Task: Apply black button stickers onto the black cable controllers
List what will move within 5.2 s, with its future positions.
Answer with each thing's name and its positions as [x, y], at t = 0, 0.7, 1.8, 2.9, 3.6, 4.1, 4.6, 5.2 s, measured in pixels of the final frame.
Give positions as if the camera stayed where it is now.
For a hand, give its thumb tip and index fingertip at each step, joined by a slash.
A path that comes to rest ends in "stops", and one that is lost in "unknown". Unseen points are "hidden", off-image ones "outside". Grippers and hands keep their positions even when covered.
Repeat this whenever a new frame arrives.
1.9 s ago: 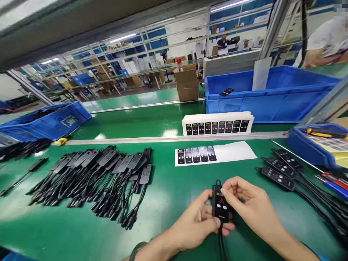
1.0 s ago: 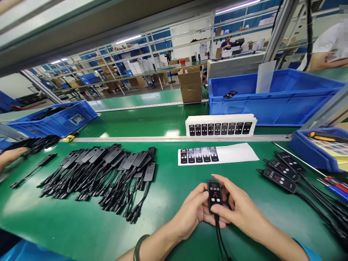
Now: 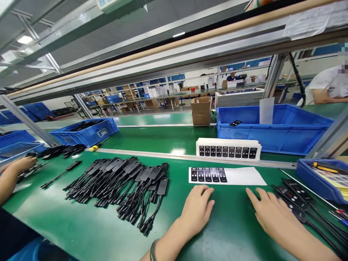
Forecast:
black cable controller: [260, 206] [271, 205] stops
black cable controller: hidden hidden [217, 206] [231, 221] [226, 216] [224, 218] [244, 211] [256, 211]
black button sticker: [222, 175] [235, 172] [236, 213] [233, 219] [227, 214] [224, 215] [243, 208] [251, 208]
white sticker backing strip: [227, 175] [227, 175] [227, 175] [227, 175] [227, 175] [227, 175] [227, 175] [220, 174]
left hand: [212, 202]/[214, 191] [178, 180]/[178, 167] [225, 214]/[219, 202] [236, 232]/[229, 208] [224, 213]/[226, 207] [226, 211]/[225, 209] [220, 207]/[220, 196] [204, 199]/[200, 184]
right hand: [259, 203]/[246, 187] [244, 171]/[244, 169] [238, 197]/[239, 205] [232, 206]/[235, 210] [224, 216]/[223, 198] [229, 213]/[222, 194] [247, 214]/[240, 192] [212, 167]/[212, 169]

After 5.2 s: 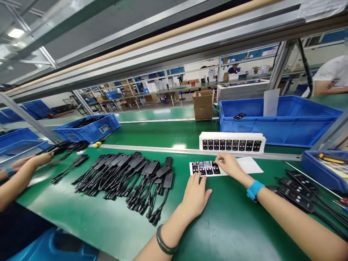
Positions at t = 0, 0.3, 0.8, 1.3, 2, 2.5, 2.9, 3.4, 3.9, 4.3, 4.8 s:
black cable controller: hidden hidden [157, 158] [202, 180] [234, 206] [235, 208] [236, 209] [236, 208] [233, 207] [229, 204] [235, 216]
black button sticker: [256, 198] [260, 198] [267, 198] stops
black button sticker: [216, 167] [230, 169] [234, 205] [236, 206] [239, 202] [238, 203] [239, 204] [238, 204] [235, 202] [231, 200] [237, 210]
left hand: [209, 190]/[205, 176] [187, 177]/[190, 164] [162, 160]/[153, 154] [203, 176]/[204, 177] [239, 225]/[234, 200] [239, 226]/[234, 202] [237, 224]/[235, 202] [238, 223]/[236, 203] [231, 202]/[233, 200] [228, 197]/[229, 195] [241, 217]/[240, 202]
right hand: [217, 160]/[216, 162] [237, 163]/[239, 166] [237, 188]/[237, 201] [238, 190]/[237, 202] [240, 193]/[239, 197] [237, 194]/[237, 199] [236, 194]/[237, 199] [236, 195]/[236, 198] [231, 200]/[230, 188] [229, 210]/[226, 184] [235, 200]/[226, 193]

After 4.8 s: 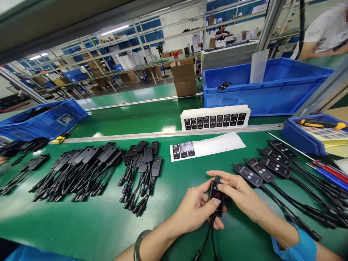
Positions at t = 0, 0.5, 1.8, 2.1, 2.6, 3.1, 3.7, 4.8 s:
black cable controller: [216, 198] [216, 199] [216, 198] [216, 198] [216, 198] [216, 198] [217, 185] [239, 187]
black cable controller: [148, 154] [148, 154] [148, 154] [148, 154] [148, 154] [148, 154] [148, 154] [140, 156]
black button sticker: [217, 197] [217, 198] [217, 197] [216, 197] [217, 197] [217, 197] [218, 185] [239, 185]
black button sticker: [191, 149] [191, 149] [191, 149] [191, 149] [191, 149] [191, 149] [191, 149] [208, 157]
left hand: [222, 200]/[222, 183] [222, 201]/[224, 187] [221, 200]/[224, 186] [221, 199]/[224, 187] [222, 199]/[222, 183] [222, 199]/[223, 183] [221, 208]/[221, 180] [154, 158]/[142, 147]
right hand: [216, 183]/[208, 175] [216, 187]/[207, 179] [216, 186]/[207, 179] [222, 185]/[207, 176] [216, 185]/[207, 176] [216, 185]/[207, 176] [217, 186]/[208, 170] [219, 149]/[222, 151]

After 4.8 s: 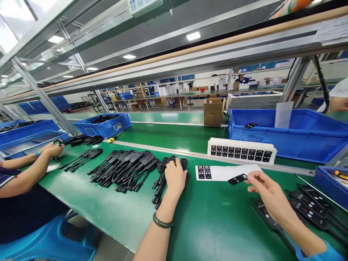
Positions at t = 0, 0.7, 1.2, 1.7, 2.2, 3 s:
black cable controller: [175, 166] [232, 200] [243, 212] [244, 212] [244, 214] [243, 211]
black button sticker: [238, 179] [249, 203] [245, 212] [246, 211] [245, 215] [243, 212]
left hand: [184, 171]/[177, 159] [240, 212]/[237, 201] [251, 234]/[247, 209] [254, 234]/[250, 211] [247, 231]/[248, 209] [246, 221]/[247, 208]
right hand: [248, 175]/[249, 179] [253, 192]/[254, 198] [244, 201]/[245, 206] [247, 199]/[248, 205] [246, 203]/[247, 208] [242, 200]/[243, 192]

